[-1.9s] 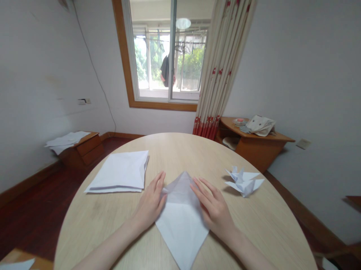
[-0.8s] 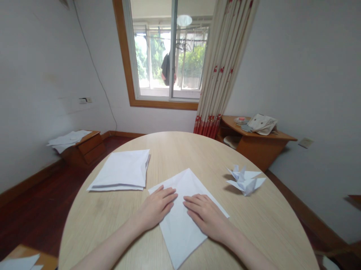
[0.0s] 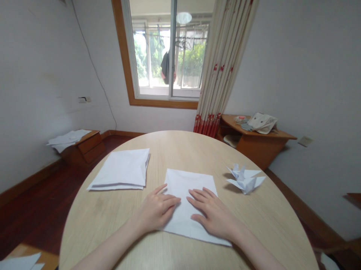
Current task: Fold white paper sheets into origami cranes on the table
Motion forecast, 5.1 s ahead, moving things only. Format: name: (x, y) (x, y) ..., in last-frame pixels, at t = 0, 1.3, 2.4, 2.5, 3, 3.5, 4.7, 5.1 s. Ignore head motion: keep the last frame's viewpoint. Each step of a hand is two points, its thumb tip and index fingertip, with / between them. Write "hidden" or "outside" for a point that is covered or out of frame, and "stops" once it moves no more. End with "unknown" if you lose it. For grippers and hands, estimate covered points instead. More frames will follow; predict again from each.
white square paper sheet: (190, 204) (185, 200) (186, 203) (186, 203) (187, 208) (189, 215) (189, 220) (186, 214)
left hand: (174, 206)/(183, 203) (165, 196)/(166, 174) (167, 197)/(163, 170) (166, 196)/(163, 170) (166, 192)/(175, 189) (170, 194)/(179, 196) (180, 210)/(185, 204) (180, 213)/(183, 199)
right hand: (192, 216)/(185, 199) (200, 192)/(200, 173) (201, 193)/(199, 174) (202, 191)/(197, 180) (207, 189)/(199, 189) (208, 198)/(194, 190) (195, 205)/(189, 206) (195, 207)/(186, 199)

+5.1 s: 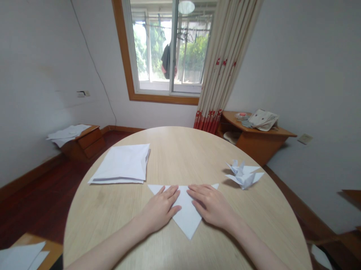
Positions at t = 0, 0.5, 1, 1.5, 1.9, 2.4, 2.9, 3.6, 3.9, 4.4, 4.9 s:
left hand: (179, 207)/(182, 193) (179, 207)/(182, 192) (176, 206)/(183, 194) (174, 204)/(182, 194) (174, 204)/(182, 194) (178, 205)/(182, 193) (179, 206)/(184, 191) (182, 217)/(182, 190) (182, 227)/(184, 187) (181, 230)/(184, 188) (181, 231)/(184, 189)
right hand: (195, 201)/(185, 193) (192, 204)/(184, 191) (206, 194)/(193, 185) (212, 189)/(206, 188) (215, 187)/(206, 187) (211, 186)/(200, 176) (188, 201)/(181, 188) (190, 205)/(186, 186) (191, 205)/(186, 184) (194, 227)/(186, 188) (191, 234)/(184, 189)

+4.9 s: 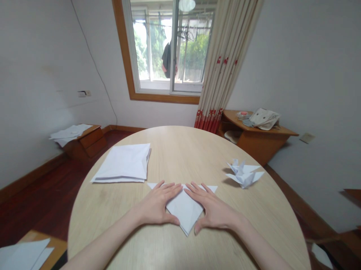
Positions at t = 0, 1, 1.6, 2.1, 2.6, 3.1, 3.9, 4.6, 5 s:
white square paper sheet: (184, 204) (184, 210) (187, 205) (189, 199) (185, 197) (189, 190) (190, 185) stops
left hand: (181, 228)/(184, 187) (176, 202)/(182, 181) (180, 199)/(171, 169) (177, 199)/(175, 174) (174, 194)/(176, 189) (185, 223)/(185, 200) (182, 212)/(180, 209) (178, 201)/(177, 204) (178, 199)/(176, 202)
right hand: (191, 231)/(184, 188) (197, 198)/(190, 181) (205, 184)/(201, 168) (205, 184)/(206, 163) (194, 197)/(189, 183) (194, 195)/(192, 182) (194, 209)/(186, 203) (201, 223)/(189, 202) (200, 197)/(197, 194)

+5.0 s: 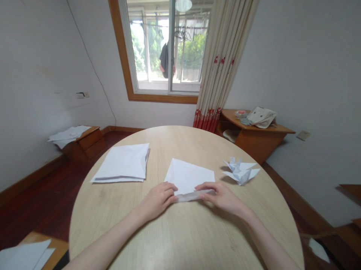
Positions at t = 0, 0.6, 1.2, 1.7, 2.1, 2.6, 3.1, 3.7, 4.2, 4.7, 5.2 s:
white square paper sheet: (189, 182) (184, 182) (183, 182) (180, 186) (179, 185) (178, 185) (176, 184) (173, 180) stops
left hand: (177, 197)/(175, 200) (177, 203)/(182, 194) (179, 206)/(185, 198) (181, 212)/(187, 202) (183, 215)/(186, 200) (183, 217)/(186, 199) (183, 216)/(186, 196) (179, 204)/(184, 191) (179, 205)/(184, 190) unknown
right hand: (198, 195)/(195, 192) (198, 182)/(197, 169) (193, 187)/(200, 165) (190, 192)/(200, 167) (189, 193)/(200, 167) (190, 192)/(198, 167) (193, 191)/(195, 167) (191, 184)/(195, 177) (190, 187)/(195, 191) (189, 194)/(195, 200) (187, 206)/(196, 211)

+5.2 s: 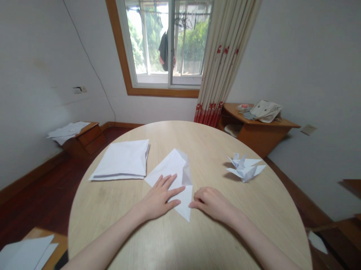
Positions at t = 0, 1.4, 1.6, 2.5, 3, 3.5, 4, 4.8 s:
white square paper sheet: (173, 178) (173, 178) (173, 178) (179, 180) stops
right hand: (189, 203)/(198, 209) (188, 197)/(189, 201) (192, 191)/(185, 189) (202, 183)/(194, 178) (210, 184)/(200, 187) (208, 190)/(196, 189) (208, 191)/(199, 194) (204, 190)/(207, 199)

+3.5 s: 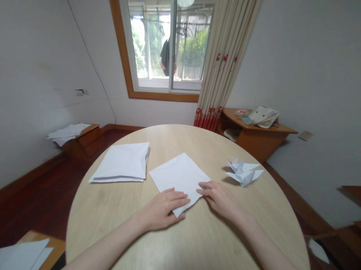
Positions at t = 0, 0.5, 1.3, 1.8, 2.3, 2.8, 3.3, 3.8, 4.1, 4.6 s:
white square paper sheet: (181, 181) (181, 179) (181, 182) (174, 202) (175, 219) (173, 218) (173, 219) (173, 218) (174, 217) (175, 216)
left hand: (185, 218)/(192, 202) (183, 202)/(187, 200) (184, 196)/(185, 180) (177, 226)/(189, 209) (164, 234)/(172, 219) (156, 240)/(166, 225) (167, 260)/(184, 241) (184, 238)/(186, 236) (177, 222)/(177, 229) (184, 226)/(182, 224)
right hand: (207, 194)/(195, 193) (207, 195)/(199, 197) (203, 193)/(206, 203) (203, 219)/(204, 228) (202, 246)/(202, 251) (203, 254)/(192, 260) (195, 252)/(191, 252) (191, 251)/(191, 251) (192, 251)/(192, 251) (193, 246)/(194, 250)

